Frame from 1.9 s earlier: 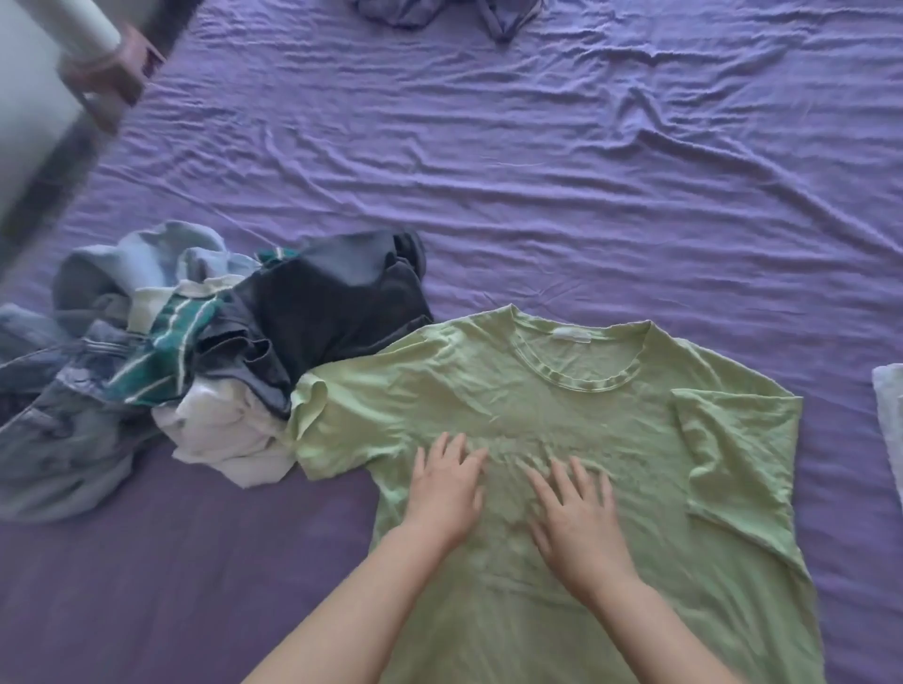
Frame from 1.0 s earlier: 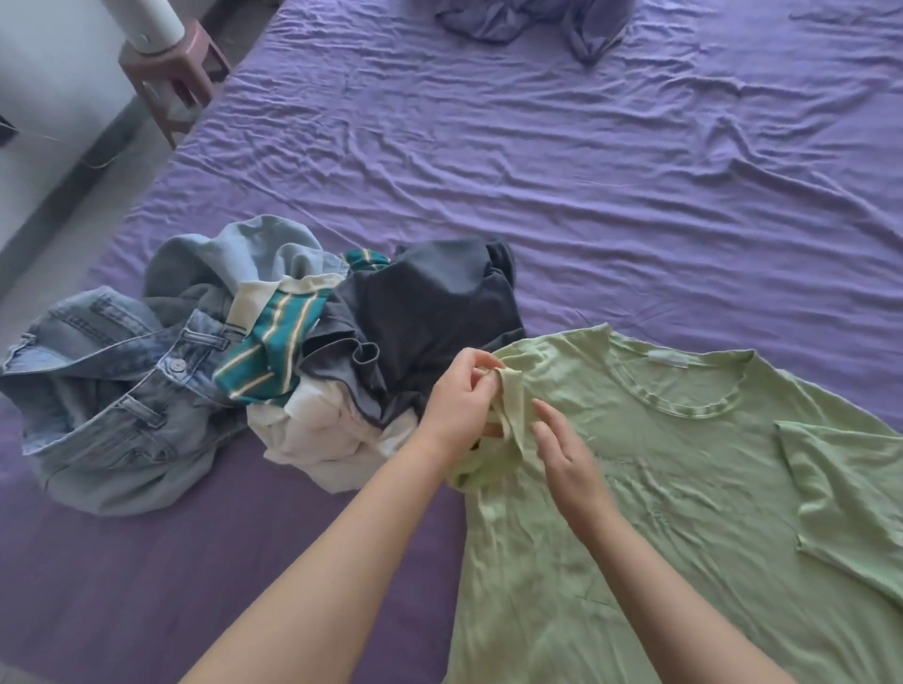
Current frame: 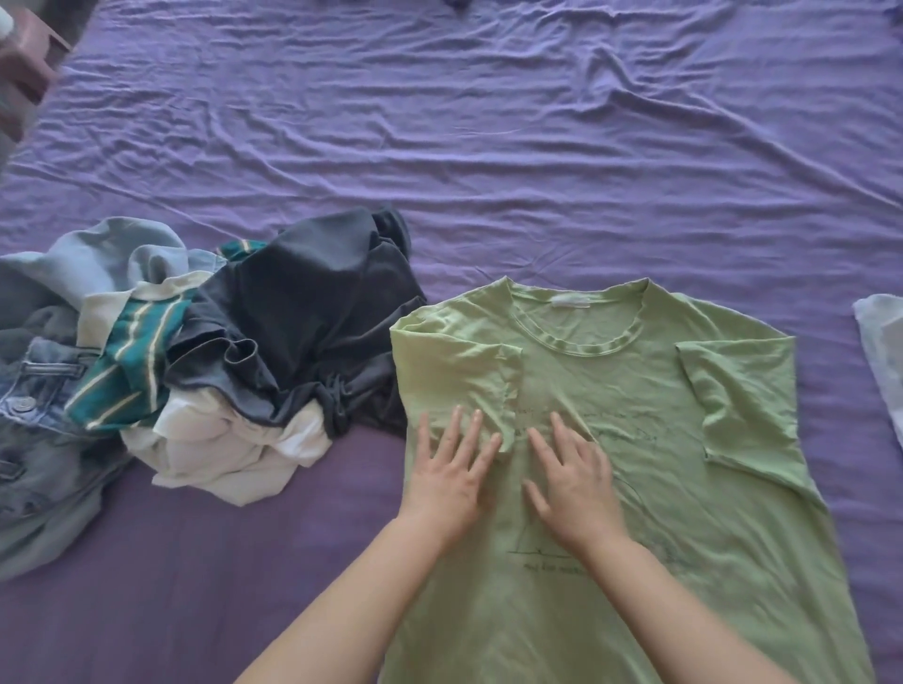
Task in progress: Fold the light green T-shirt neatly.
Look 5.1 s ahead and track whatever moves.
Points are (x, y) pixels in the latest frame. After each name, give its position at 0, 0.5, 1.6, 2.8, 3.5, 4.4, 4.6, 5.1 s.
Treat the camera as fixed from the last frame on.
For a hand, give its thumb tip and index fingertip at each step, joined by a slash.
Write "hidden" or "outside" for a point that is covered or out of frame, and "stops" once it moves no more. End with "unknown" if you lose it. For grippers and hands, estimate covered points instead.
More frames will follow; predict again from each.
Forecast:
light green T-shirt: (607, 487) (607, 487) (607, 487) (633, 527) (617, 496) (595, 437) (585, 431) (578, 409)
left hand: (490, 477)/(498, 419) (581, 665)/(585, 592) outside outside/(563, 666) (540, 432)/(524, 432) (438, 328)/(435, 326) (450, 330)/(440, 300) (437, 305)/(423, 273)
right hand: (519, 473)/(529, 418) outside/(627, 644) outside outside (693, 589)/(681, 577) (742, 416)/(754, 409) (692, 343)/(691, 326) (670, 302)/(678, 279)

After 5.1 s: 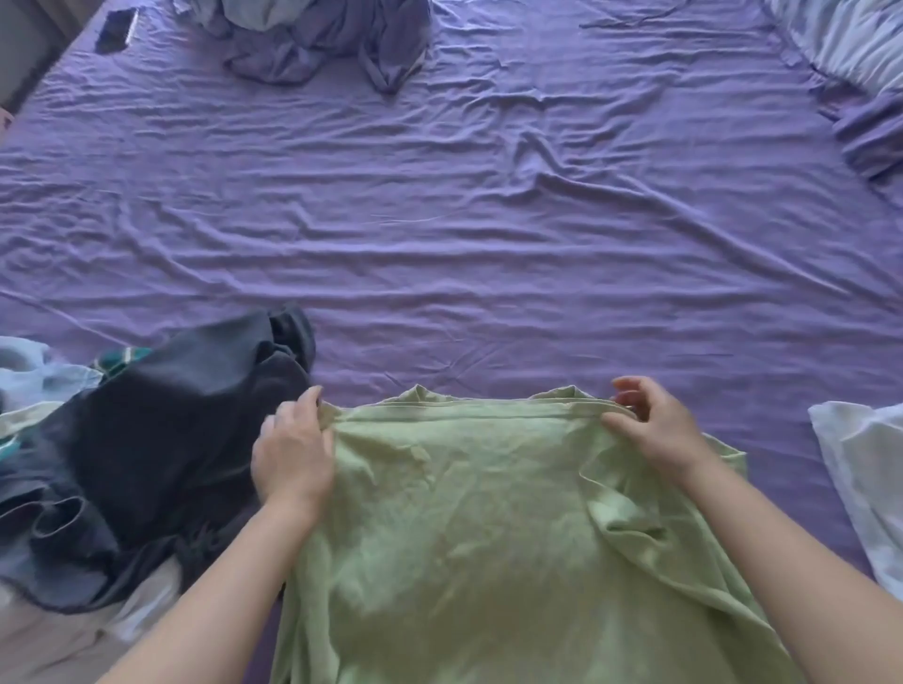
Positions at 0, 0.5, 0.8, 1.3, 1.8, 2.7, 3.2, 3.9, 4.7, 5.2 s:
light green T-shirt: (501, 543) (499, 552) (496, 550) (543, 546) (547, 590) (547, 590) (501, 634) (515, 632) (482, 645) (508, 672)
left hand: (329, 427)/(315, 388) (558, 530)/(536, 474) (575, 534)/(539, 477) (698, 559)/(663, 502) (633, 621)/(602, 547) outside/(388, 675) outside/(258, 660) (285, 683)/outside outside/(587, 682) outside
right hand: (598, 415)/(607, 385) (620, 564)/(649, 536) (621, 521)/(623, 513) (763, 405)/(764, 410) (744, 619)/(775, 578) outside outside outside outside/(779, 637) outside

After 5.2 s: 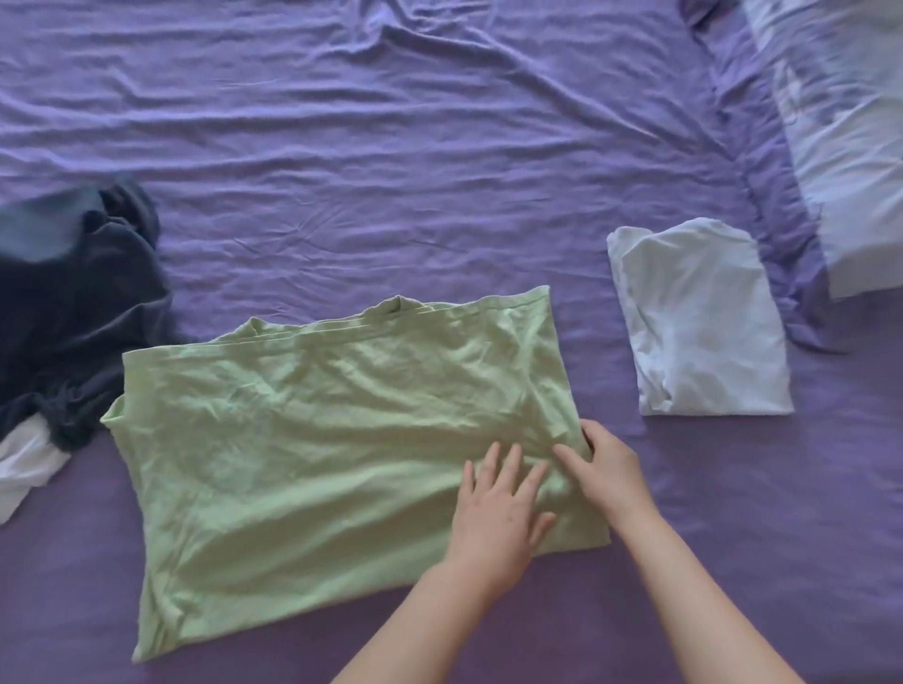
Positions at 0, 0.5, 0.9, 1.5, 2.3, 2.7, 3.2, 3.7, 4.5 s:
light green T-shirt: (360, 458) (366, 451) (341, 460) (303, 468) (211, 498) (220, 485) (180, 472) (155, 460) (228, 597)
left hand: (550, 504)/(541, 452) (549, 430)/(486, 383) (483, 419)/(429, 385) (454, 498)/(438, 484) (171, 560)/(118, 528) (180, 563)/(167, 571) (104, 560)/(119, 542) (158, 501)/(134, 501) (163, 592)/(172, 568)
right hand: (555, 449)/(560, 436) (517, 366)/(495, 338) (483, 340)/(409, 358) (407, 363)/(386, 344) (199, 435)/(131, 393) (317, 564)/(315, 521) (240, 571)/(228, 543) (234, 507)/(266, 491) (334, 502)/(319, 484)

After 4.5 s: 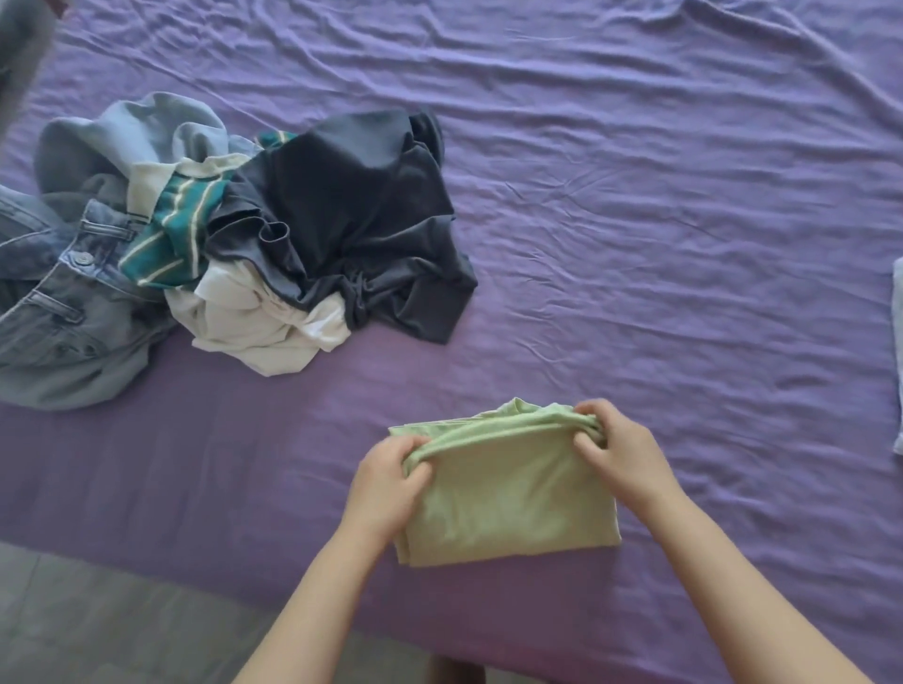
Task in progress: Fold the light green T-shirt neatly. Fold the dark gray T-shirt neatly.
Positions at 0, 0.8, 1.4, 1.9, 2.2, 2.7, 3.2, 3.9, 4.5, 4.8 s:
light green T-shirt: (508, 487) (638, 456) outside outside outside outside stops
dark gray T-shirt: (350, 221) (350, 221) (350, 221) (350, 221) (350, 221) (350, 221) (350, 221) (350, 221) (400, 159) (479, 20)
left hand: (427, 466)/(438, 449) (536, 406)/(520, 404) outside outside outside outside (754, 341)/(745, 293) (321, 229)/(314, 185) (199, 15)/(201, 18) unknown
right hand: (579, 439)/(567, 419) (692, 424)/(705, 452) outside outside outside outside (869, 361)/(878, 335) (431, 264)/(448, 226) (503, 9)/outside outside

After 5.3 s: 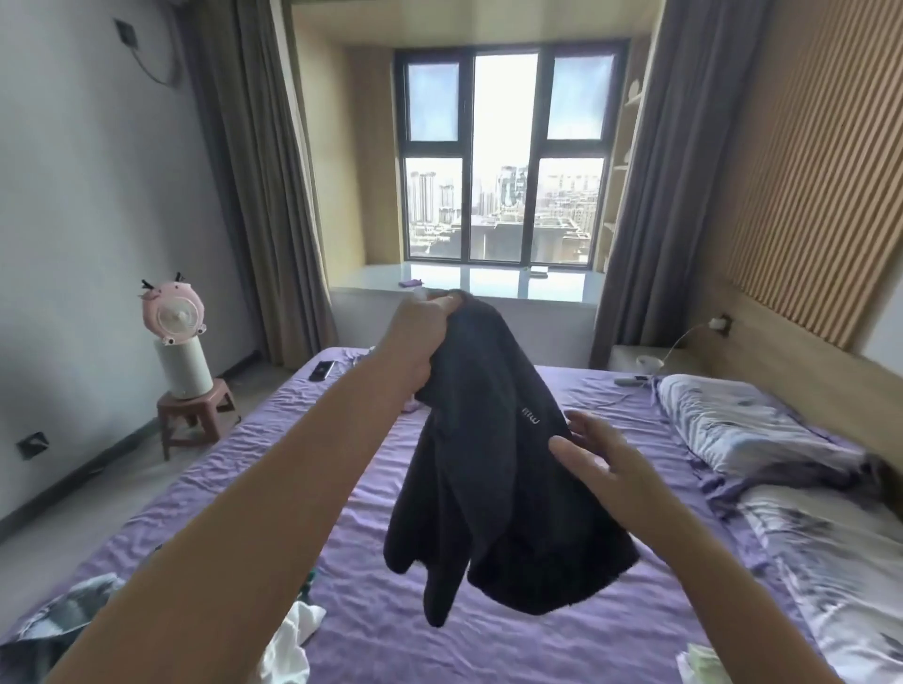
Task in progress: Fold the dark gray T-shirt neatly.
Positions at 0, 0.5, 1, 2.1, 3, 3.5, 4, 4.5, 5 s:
dark gray T-shirt: (501, 465) (533, 498) (557, 598) (583, 591) (596, 627) (537, 581) (497, 568) (490, 551) (498, 546)
left hand: (461, 295)/(469, 297) (499, 284)/(496, 298) (497, 426)/(489, 416) (443, 467)/(448, 475) (475, 519)/(477, 490) (457, 377)/(450, 409) (428, 333)/(407, 367) (426, 371)/(427, 387) (499, 363)/(512, 403)
right hand: (539, 452)/(548, 411) (574, 450)/(595, 459) (564, 430)/(533, 432) (677, 406)/(682, 417) (711, 442)/(703, 469) (677, 433)/(668, 444) (623, 463)/(615, 456) (644, 390)/(624, 396) (529, 391)/(515, 378)

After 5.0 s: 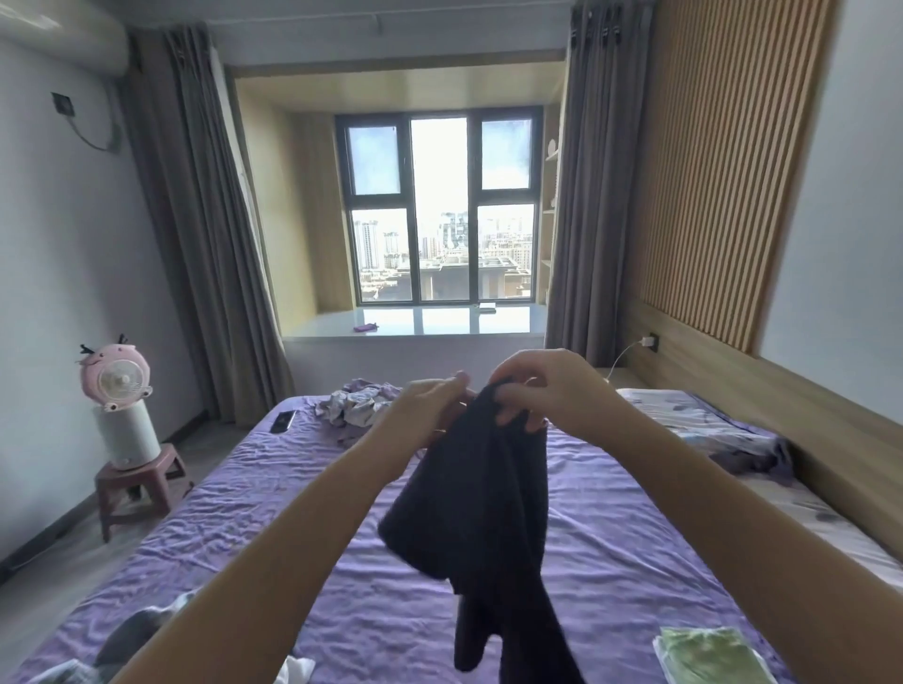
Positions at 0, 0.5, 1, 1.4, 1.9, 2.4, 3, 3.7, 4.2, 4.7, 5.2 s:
dark gray T-shirt: (487, 522) (472, 531) (475, 530) (472, 522) (524, 644) outside outside outside outside outside outside
left hand: (473, 375)/(485, 405) (470, 397)/(486, 379) (369, 376)/(377, 377) (400, 410)/(381, 412) (409, 550)/(410, 550) (405, 617)/(406, 618) (407, 671)/(400, 678) outside/(465, 659) outside/(519, 674) (533, 668)/(520, 634) (528, 660)/(516, 628)
right hand: (498, 392)/(486, 385) (494, 440)/(473, 397) (568, 395)/(554, 397) (566, 412)/(573, 420) (621, 516)/(610, 508) (560, 597)/(559, 599) outside (533, 637)/(545, 628) (566, 647)/(566, 650) outside (580, 659)/(587, 657)

